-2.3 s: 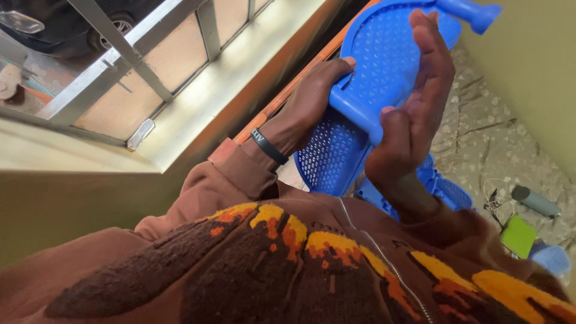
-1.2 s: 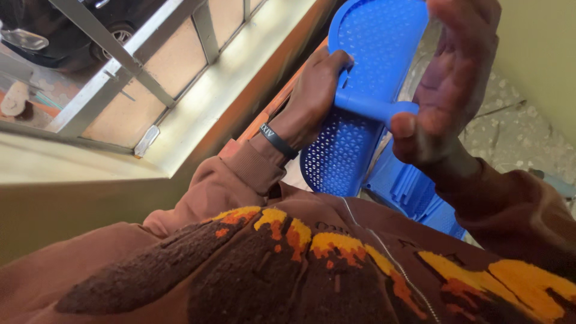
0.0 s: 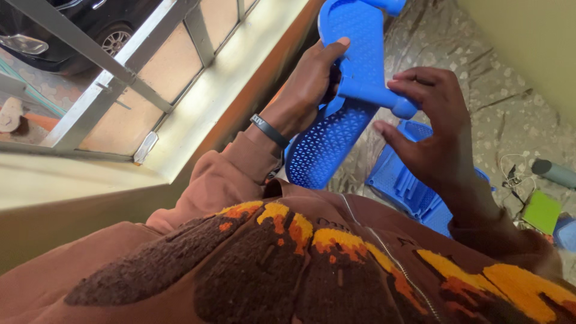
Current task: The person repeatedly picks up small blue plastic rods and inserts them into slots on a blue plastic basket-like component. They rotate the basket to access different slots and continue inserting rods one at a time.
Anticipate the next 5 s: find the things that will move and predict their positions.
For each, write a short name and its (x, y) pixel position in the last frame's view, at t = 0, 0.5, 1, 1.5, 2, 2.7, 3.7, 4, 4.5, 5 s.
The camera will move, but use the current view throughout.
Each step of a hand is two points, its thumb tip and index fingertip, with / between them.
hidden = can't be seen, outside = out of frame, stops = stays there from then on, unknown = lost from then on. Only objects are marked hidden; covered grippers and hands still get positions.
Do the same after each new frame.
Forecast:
blue plastic basket with legs: (347, 95) (347, 89) (371, 78) (346, 111) (346, 113) (362, 92) (355, 89) (353, 96) (367, 80) (336, 90)
left hand: (345, 39)/(347, 58) (360, 69)/(365, 48) (354, 130)/(362, 88) (367, 52)/(371, 50) (372, 63)/(370, 56) (353, 25)/(371, 65) (382, 46)/(374, 14) (378, 47)/(373, 24) (387, 82)/(388, 56) (351, 10)/(355, 33)
right hand: (378, 127)/(394, 87) (379, 109)/(399, 83) (375, 85)/(381, 70) (380, 85)/(426, 31) (404, 29)/(406, 67) (351, 138)/(366, 116) (406, 44)/(427, 36) (412, 41)/(418, 48) (386, 93)/(416, 53) (357, 166)/(359, 127)

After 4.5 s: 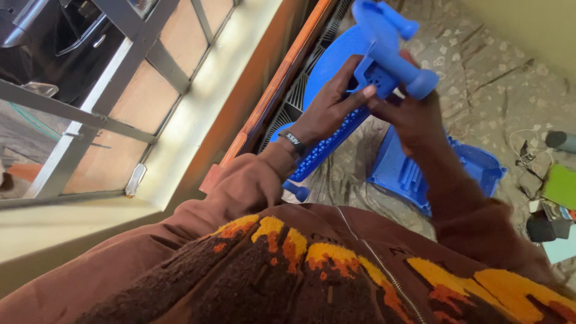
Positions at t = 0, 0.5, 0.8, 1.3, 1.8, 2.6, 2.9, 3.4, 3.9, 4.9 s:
blue plastic basket with legs: (351, 90) (317, 105) (323, 123) (328, 134) (360, 98) (390, 117) (379, 107) (350, 116) (351, 150) (354, 151)
left hand: (370, 92)/(369, 63) (324, 24)/(333, 44) (349, 66)/(349, 75) (351, 79)/(343, 84) (401, 140)/(412, 124) (353, 130)/(354, 119) (348, 137)/(340, 116) (339, 149)/(321, 134) (307, 197)/(296, 187) (332, 190)/(314, 184)
right hand: (371, 101)/(399, 56) (351, 177)/(346, 140) (392, 82)/(406, 47) (398, 64)/(396, 79) (411, 89)/(422, 91) (439, 100)/(490, 77) (359, 147)/(364, 114) (424, 147)/(420, 143) (419, 141)/(415, 137) (417, 141)/(409, 132)

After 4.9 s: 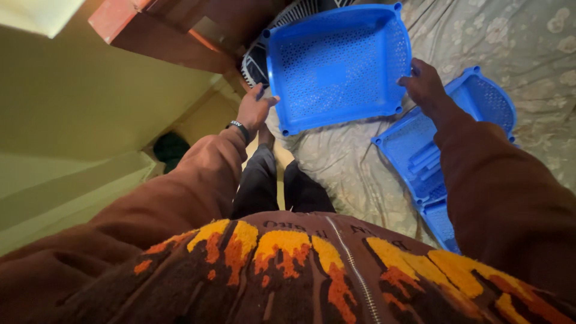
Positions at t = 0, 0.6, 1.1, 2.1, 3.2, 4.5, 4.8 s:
blue plastic basket with legs: (335, 70) (325, 78) (308, 76) (299, 73) stops
blue plastic rod: hidden hidden hidden hidden (216, 129) (257, 114) (267, 115)
left hand: (277, 97)/(263, 83) (285, 107)/(265, 76) (329, 130)/(318, 110) (327, 153)/(330, 153) (182, 80)/(199, 65) (214, 92)/(224, 92) (233, 94)/(234, 91)
right hand: (399, 81)/(397, 66) (376, 94)/(395, 63) (395, 142)/(398, 138) (388, 155)/(383, 160) (229, 154)/(240, 158) (259, 135)/(279, 149) (264, 148)/(281, 161)

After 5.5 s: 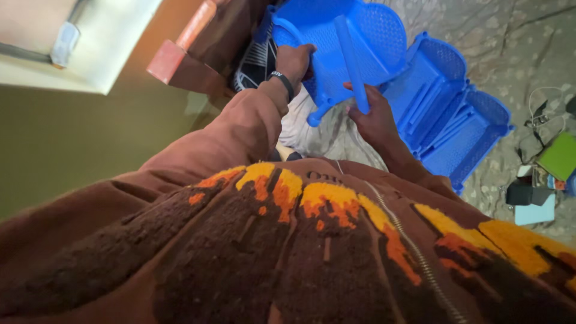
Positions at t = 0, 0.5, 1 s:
blue plastic basket with legs: (342, 50) (356, 39) outside
blue plastic rod: (352, 65) outside outside
left hand: (313, 46)/(306, 52) outside outside
right hand: (346, 109)/(347, 86) (377, 62)/(384, 51) outside

